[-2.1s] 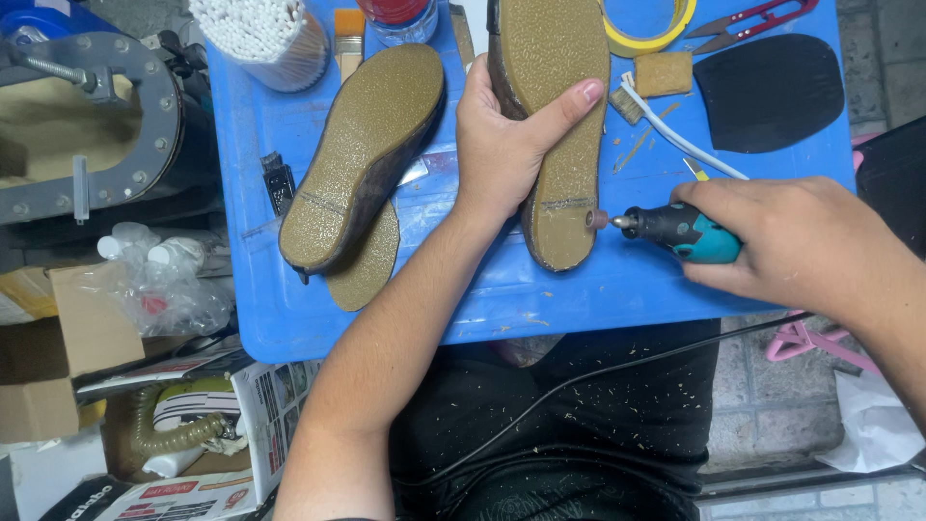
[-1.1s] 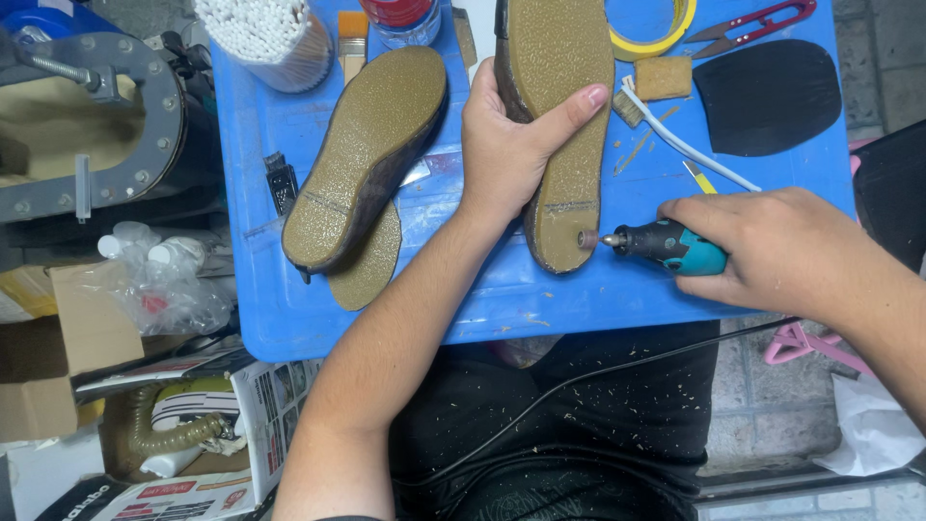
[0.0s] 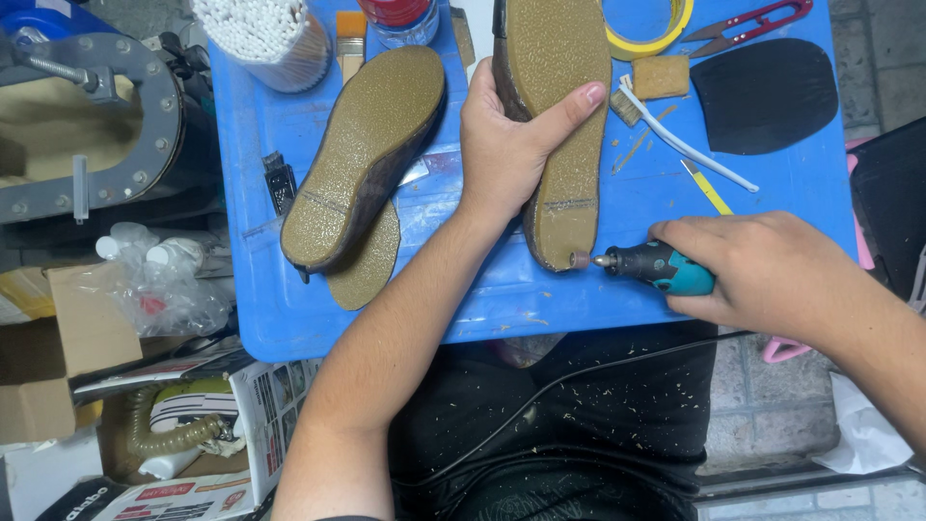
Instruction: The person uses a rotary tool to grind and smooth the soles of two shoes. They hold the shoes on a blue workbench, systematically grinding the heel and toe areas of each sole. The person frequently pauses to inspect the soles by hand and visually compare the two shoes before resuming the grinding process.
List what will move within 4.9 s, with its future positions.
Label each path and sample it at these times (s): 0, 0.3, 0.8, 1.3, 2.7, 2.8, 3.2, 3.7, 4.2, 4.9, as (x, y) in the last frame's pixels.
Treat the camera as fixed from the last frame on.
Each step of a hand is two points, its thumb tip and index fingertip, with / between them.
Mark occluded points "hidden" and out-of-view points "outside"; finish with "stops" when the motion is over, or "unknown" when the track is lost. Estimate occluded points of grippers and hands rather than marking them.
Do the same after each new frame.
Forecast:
teal and black rotary tool: (679, 269) (677, 277) (689, 257) (690, 233) (684, 246) (686, 238) (680, 244) (679, 254) (678, 259) (687, 248)
right hand: (671, 300)/(653, 233) (671, 308)/(649, 240) (682, 288)/(672, 228) (689, 264)/(678, 204) (679, 279)/(663, 217) (685, 267)/(673, 206) (682, 275)/(665, 212) (676, 285)/(661, 226) (678, 294)/(663, 231) (684, 283)/(670, 220)

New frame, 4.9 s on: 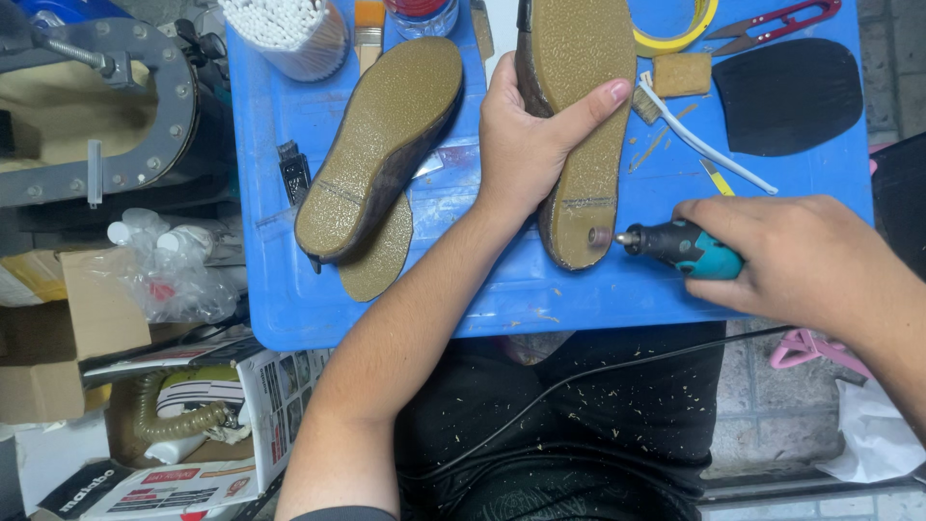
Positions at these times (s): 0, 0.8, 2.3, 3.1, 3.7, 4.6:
teal and black rotary tool: (703, 250) (692, 245) (684, 270) (696, 258) (703, 249) (692, 227)
right hand: (698, 285)/(686, 221) (694, 273)/(678, 211) (687, 305)/(667, 237) (691, 292)/(678, 230) (697, 281)/(687, 220) (695, 255)/(684, 192)

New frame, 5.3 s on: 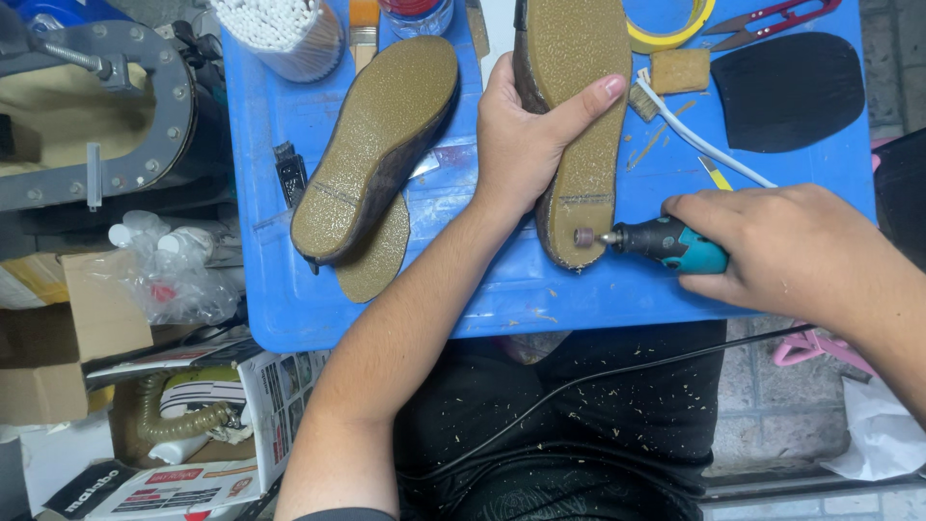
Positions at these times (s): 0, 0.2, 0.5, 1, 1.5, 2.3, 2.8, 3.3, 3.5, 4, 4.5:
brown shoe with tan rubber sole: (579, 106) (580, 107) (579, 105) (580, 107) (581, 108) (579, 107) (581, 107) (538, 127) (527, 196) (540, 232) (538, 227)
teal and black rotary tool: (687, 246) (686, 264) (714, 233) (717, 230) (715, 235) (713, 231) (731, 228) (759, 241) (765, 248) (778, 241) (780, 235)
left hand: (613, 89)/(575, 60) (614, 91)/(575, 59) (611, 89)/(573, 57) (613, 92)/(575, 60) (614, 94)/(575, 60) (613, 92)/(572, 61) (614, 92)/(575, 61) (567, 113)/(519, 87) (524, 205)/(492, 181) (568, 360)/(548, 305) (562, 262)/(592, 178)
right hand: (692, 278)/(675, 217) (689, 292)/(668, 228) (706, 264)/(700, 204) (708, 260)/(702, 201) (711, 267)/(700, 207) (710, 263)/(704, 202) (720, 259)/(715, 195) (713, 274)/(726, 207) (720, 280)/(734, 214) (733, 273)/(748, 209) (747, 262)/(754, 194)

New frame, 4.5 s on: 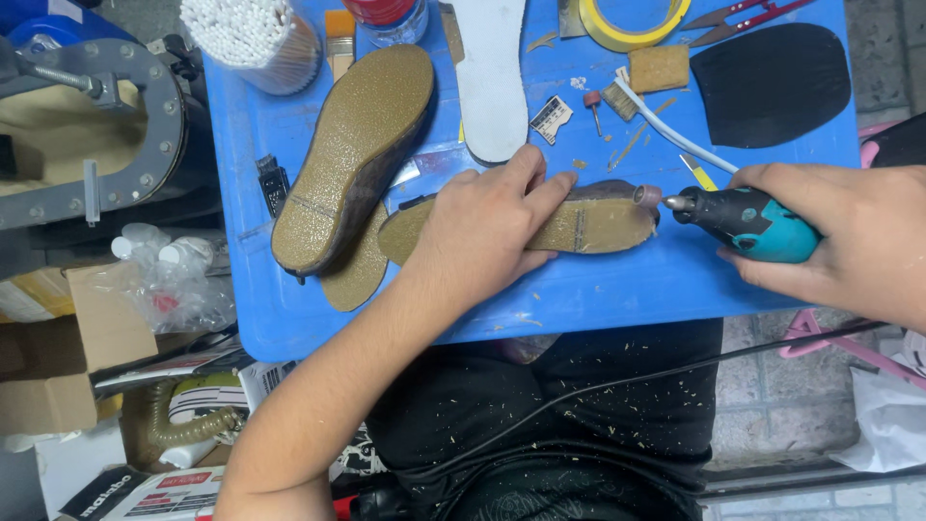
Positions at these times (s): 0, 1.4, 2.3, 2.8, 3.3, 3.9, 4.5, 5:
teal and black rotary tool: (762, 227) (719, 244) (717, 247) (714, 245) (711, 252) (708, 258) (714, 259) (705, 259)
left hand: (544, 260)/(568, 176) (548, 220)/(575, 173) (547, 219)/(577, 174) (545, 218)/(576, 171) (542, 220)/(578, 169) (545, 229)/(573, 169) (547, 246)/(575, 169) (547, 245)/(571, 169)
right hand: (730, 256)/(735, 187) (718, 273)/(713, 210) (716, 279)/(712, 214) (717, 276)/(714, 212) (712, 284)/(705, 217) (709, 294)/(699, 224) (716, 293)/(705, 226) (711, 294)/(697, 227)

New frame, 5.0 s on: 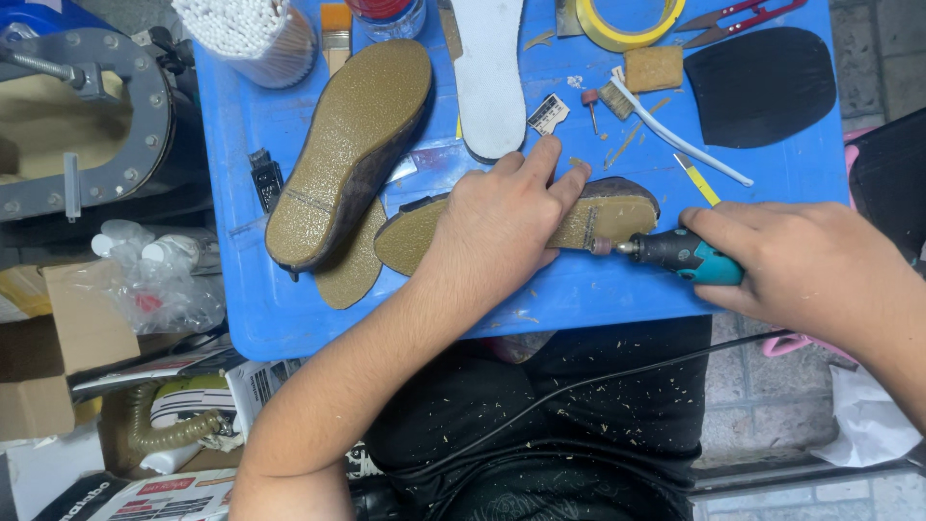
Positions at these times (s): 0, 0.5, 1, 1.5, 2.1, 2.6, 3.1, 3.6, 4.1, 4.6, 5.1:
brown shoe with tan rubber sole: (517, 224) (518, 212) (517, 216) (533, 215) (549, 213) (540, 109) stops
teal and black rotary tool: (703, 259) (740, 269) (774, 268) (786, 250) (786, 254) (735, 241) (691, 230) (686, 244) (682, 245) (677, 265) (678, 267)
left hand: (548, 244)/(574, 168) (550, 254)/(568, 154) (560, 260)/(564, 163) (534, 238)/(606, 214) (582, 209)/(433, 141) (558, 81)/(517, 28) (578, 89)/(520, 33) (574, 85)/(520, 34) (574, 86)/(519, 31) (579, 85)/(521, 30) (570, 84)/(514, 29)
right hand: (709, 294)/(696, 227) (715, 299)/(718, 239) (730, 287)/(752, 230) (740, 276)/(774, 218) (741, 289)/(770, 220) (702, 281)/(712, 203) (671, 262)/(669, 192) (670, 278)/(665, 209) (660, 283)/(654, 211) (658, 296)/(651, 227) (658, 300)/(652, 231)

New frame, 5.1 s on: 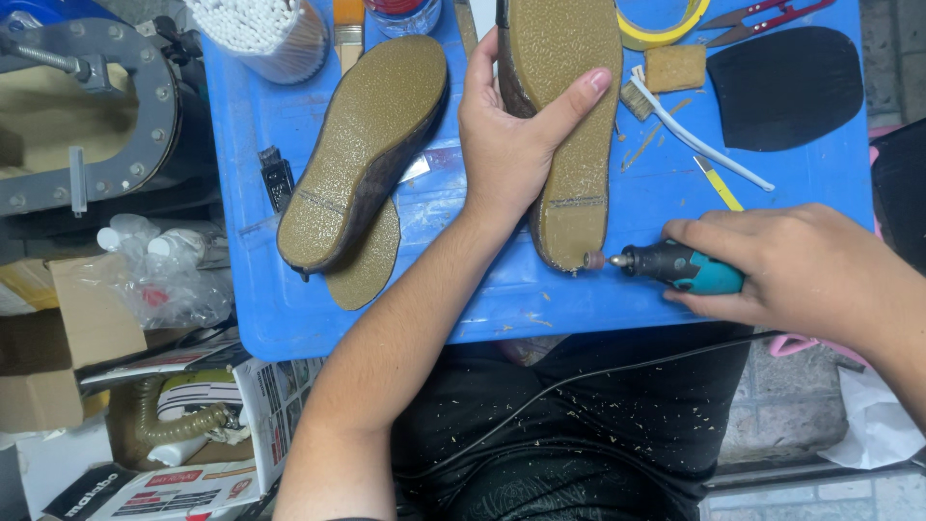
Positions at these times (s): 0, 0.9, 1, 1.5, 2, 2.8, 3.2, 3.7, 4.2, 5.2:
brown shoe with tan rubber sole: (566, 110) (482, 198) (484, 218) (522, 240) (528, 249) (548, 243) (548, 249) stops
teal and black rotary tool: (699, 271) (829, 241) (775, 239) (721, 237) (730, 239) (804, 172) (717, 187) (708, 190) (702, 215) (700, 216)
left hand: (596, 83)/(536, 24) (440, 213)/(434, 184) (450, 239)/(441, 207) (564, 353)/(598, 310) (621, 228)/(598, 184) (579, 151)/(605, 105) (575, 151)/(590, 112) (570, 134)/(587, 113) stops
right hand: (678, 304)/(671, 233) (807, 267)/(783, 224) (773, 252)/(730, 217) (733, 235)/(676, 198) (746, 237)/(683, 198) (751, 217)/(778, 140) (685, 228)/(717, 152) (675, 229)/(704, 160) (663, 247)/(690, 178) (662, 254)/(691, 187)

